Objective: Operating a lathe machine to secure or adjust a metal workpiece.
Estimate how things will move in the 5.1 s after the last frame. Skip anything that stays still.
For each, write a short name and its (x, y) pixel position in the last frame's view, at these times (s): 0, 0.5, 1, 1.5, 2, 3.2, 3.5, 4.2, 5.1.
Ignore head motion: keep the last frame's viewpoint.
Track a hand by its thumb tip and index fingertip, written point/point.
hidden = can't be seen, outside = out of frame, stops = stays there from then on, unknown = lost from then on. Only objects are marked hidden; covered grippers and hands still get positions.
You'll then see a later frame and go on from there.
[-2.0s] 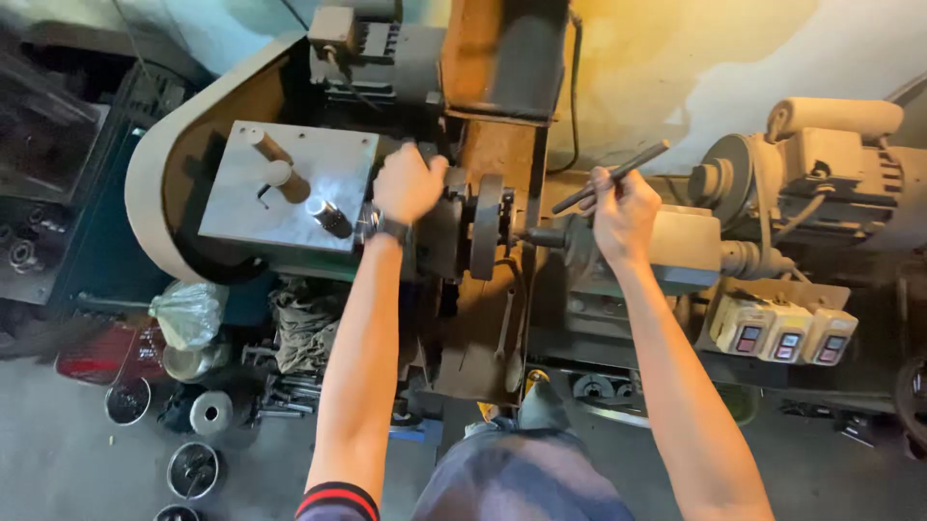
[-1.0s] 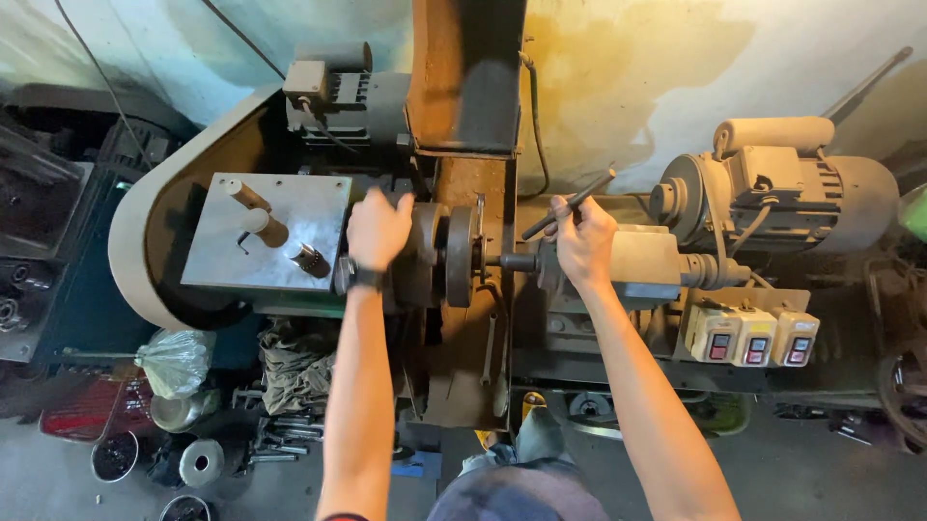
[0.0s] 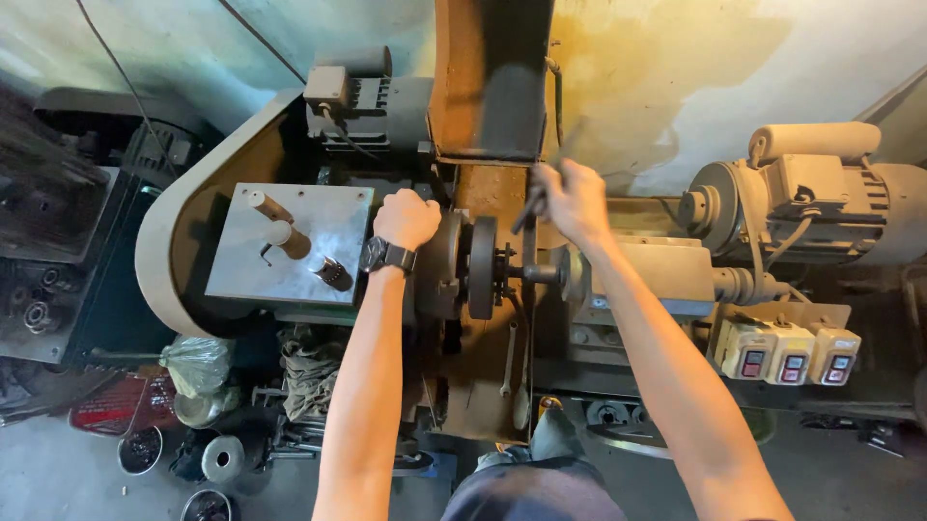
metal rod: (543, 188) (512, 176) (588, 176) (579, 195) (580, 194) (583, 196) (587, 195) (631, 247) (556, 323)
chrome lathe handwheel: (398, 463) (398, 463) (398, 463) (398, 463) (398, 463) (398, 463) (398, 463) (398, 463) (376, 449)
left hand: (429, 203)/(410, 206) (430, 200)/(408, 212) (427, 204)/(405, 215) (416, 327)/(376, 313) (411, 272)/(381, 249) (420, 230)/(394, 205) (427, 202)/(402, 213) (377, 412)/(362, 397) (367, 428)/(346, 447)
right hand: (539, 165)/(541, 184) (500, 173)/(507, 190) (579, 176)/(574, 175) (571, 197)/(570, 195) (566, 193)/(571, 196) (574, 196)/(572, 197) (578, 193)/(576, 198) (626, 243)/(622, 241) (544, 318)/(535, 318)

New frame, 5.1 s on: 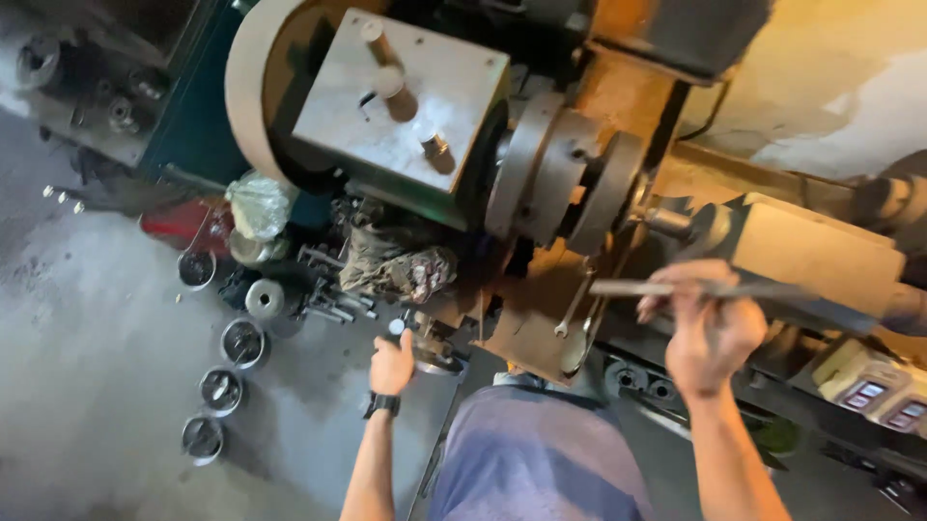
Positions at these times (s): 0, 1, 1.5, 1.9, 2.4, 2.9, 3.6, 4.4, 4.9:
metal rod: (698, 289) (792, 179) (778, 185) (784, 188) (709, 93) (663, 107) (764, 155) stops
chrome lathe handwheel: (423, 359) (517, 411) stops
left hand: (407, 333)/(383, 344) (525, 208)/(501, 174) (548, 151)/(526, 109) (541, 207)/(505, 161) (557, 115)/(523, 121) (560, 116)/(525, 105) (514, 220)/(484, 194) (508, 225)/(481, 196) (561, 120)/(522, 101)
right hand: (686, 280)/(668, 277) (788, 165)/(766, 170) (776, 168)/(755, 173) (782, 172)/(764, 175) (713, 75)/(700, 94) (648, 100)/(649, 131) (755, 145)/(746, 149) (745, 143)/(736, 153) (750, 149)/(738, 152)

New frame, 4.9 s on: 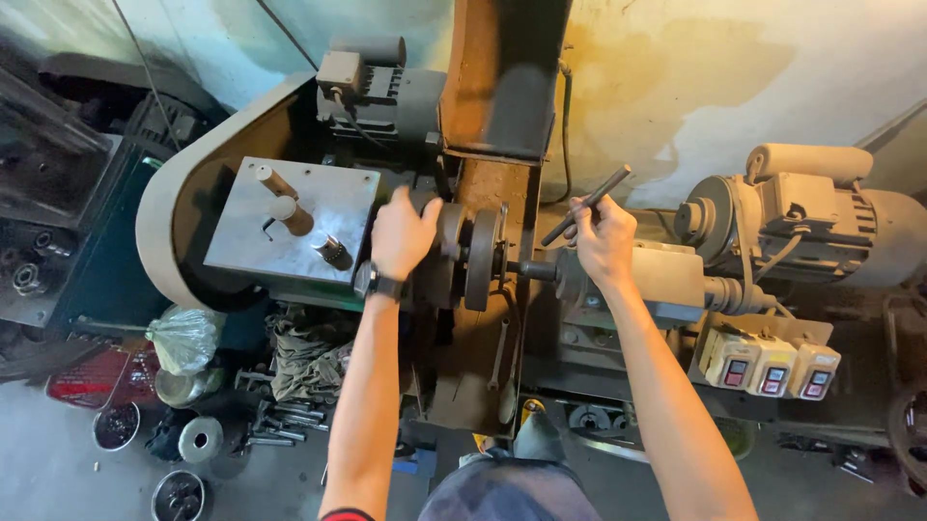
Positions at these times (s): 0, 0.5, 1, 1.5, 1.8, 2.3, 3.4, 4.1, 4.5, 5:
metal rod: (587, 205) (584, 209) (562, 187) (513, 186) (573, 167) (584, 201) (493, 373) (599, 282) (595, 221) (593, 225)
chrome lathe handwheel: (394, 450) (394, 450) (394, 450) (394, 450) (394, 450) (394, 450) (342, 438) (378, 438) stops
left hand: (436, 203)/(405, 192) (430, 326)/(390, 302) (437, 197)/(415, 204) (441, 193)/(413, 204) (430, 195)/(407, 200) (423, 329)/(389, 312) (343, 425)/(332, 443) (360, 417)/(331, 439) (441, 189)/(412, 186) (417, 300)/(387, 277)
right hand: (579, 203)/(574, 206) (574, 204)/(572, 208) (563, 177)/(559, 190) (501, 179)/(510, 198) (560, 163)/(557, 176) (577, 201)/(575, 200) (482, 371)/(475, 375) (585, 273)/(577, 276) (583, 212)/(581, 221) (581, 219)/(582, 223)

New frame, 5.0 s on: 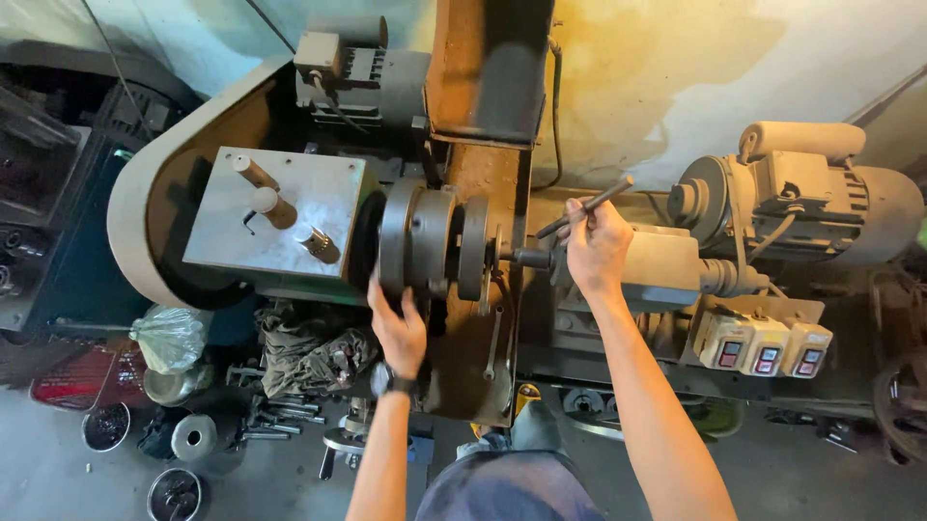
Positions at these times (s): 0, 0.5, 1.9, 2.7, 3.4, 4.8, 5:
metal rod: (584, 208) (580, 207) (502, 162) (572, 182) (577, 182) (572, 158) (570, 177)
left hand: (408, 291)/(376, 270) (425, 171)/(398, 159) (429, 176)/(402, 190) (411, 290)/(381, 272) (409, 253)/(378, 233) (413, 196)/(395, 187) (409, 284)/(378, 264)
right hand: (572, 202)/(573, 207) (568, 201)/(570, 209) (489, 161)/(498, 180) (562, 179)/(562, 183) (566, 178)/(566, 182) (561, 156)/(560, 163) (565, 176)/(561, 175)

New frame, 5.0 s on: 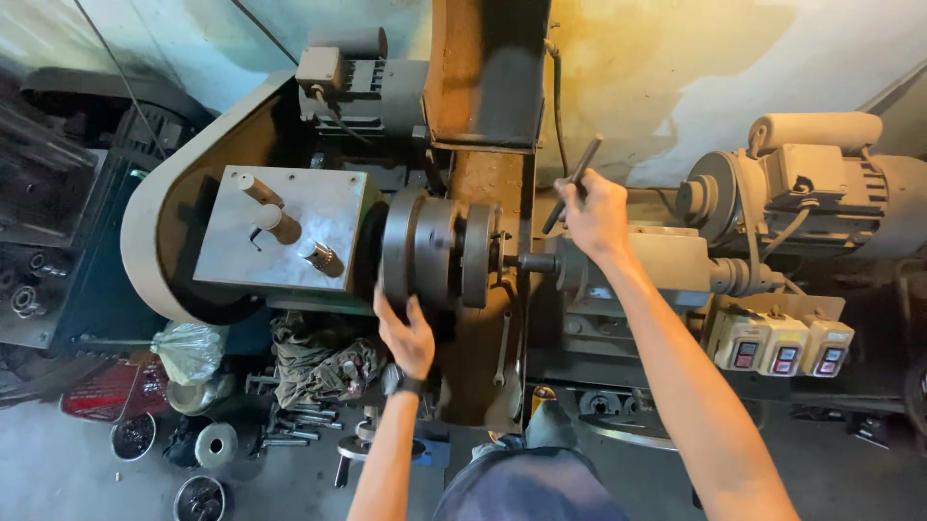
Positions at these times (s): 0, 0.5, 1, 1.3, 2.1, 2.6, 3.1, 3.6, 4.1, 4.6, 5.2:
metal rod: (572, 184) (565, 185) (567, 185) (571, 188) (576, 187) (507, 167) (578, 158) (577, 189) (578, 188) (576, 188) (592, 194)
left hand: (412, 296)/(380, 278) (430, 186)/(399, 173) (413, 334)/(387, 308) (415, 229)/(392, 202) (425, 214)/(393, 185) (426, 189)/(402, 202) (419, 188)/(394, 197) (422, 340)/(398, 317) (416, 207)/(394, 197) (413, 270)/(378, 246) (405, 339)/(382, 317)
right hand: (567, 183)/(563, 182) (553, 185)/(558, 186) (557, 185)/(559, 188) (560, 183)/(563, 189) (565, 183)/(566, 188) (495, 165)/(504, 180) (570, 153)/(568, 159) (569, 187)/(568, 184) (571, 189)/(569, 185) (564, 189)/(568, 191) (587, 189)/(596, 199)

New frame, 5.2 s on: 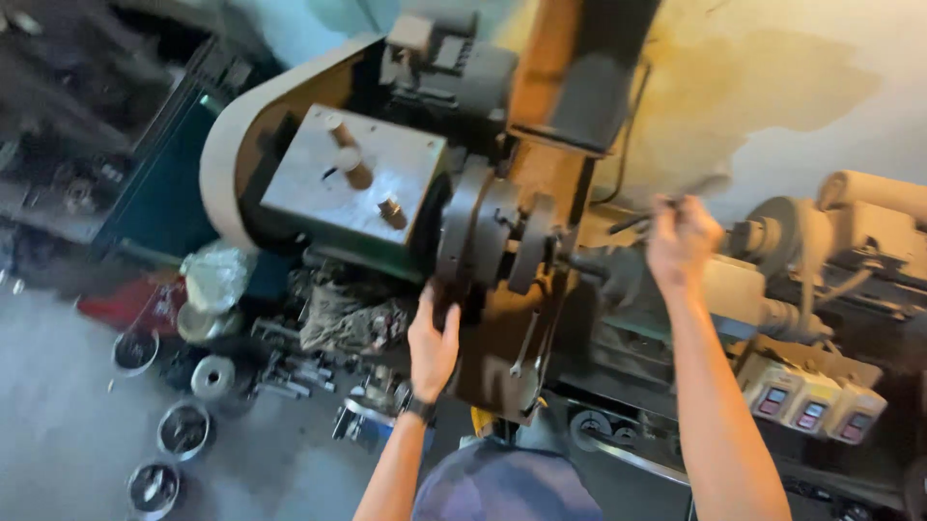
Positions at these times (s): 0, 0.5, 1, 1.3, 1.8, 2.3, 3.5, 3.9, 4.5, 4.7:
metal rod: (666, 205) (482, 394) (650, 299) (673, 219) (664, 217) (665, 219) (596, 176) (632, 184) (679, 195) (693, 198)
round metal lathe chuck: (478, 227) (477, 227) (477, 227) (485, 232) (485, 230) (484, 235) (500, 234) (523, 218) (537, 201) (523, 213)
chrome lathe handwheel: (377, 415) (375, 411) (406, 420) stops
left hand: (453, 305)/(436, 280) (372, 393)/(345, 400) (382, 378)/(346, 385) (507, 197)/(476, 166) (472, 255)/(447, 230) (494, 183)/(479, 160) (517, 177)/(488, 186) (517, 172)/(496, 179) (531, 155)/(517, 162) (506, 233)/(478, 208)
right hand: (663, 199)/(669, 212) (469, 399)/(463, 396) (643, 281)/(627, 297) (672, 207)/(662, 218) (659, 204)/(652, 215) (661, 207)/(652, 220) (585, 175)/(587, 192) unknown

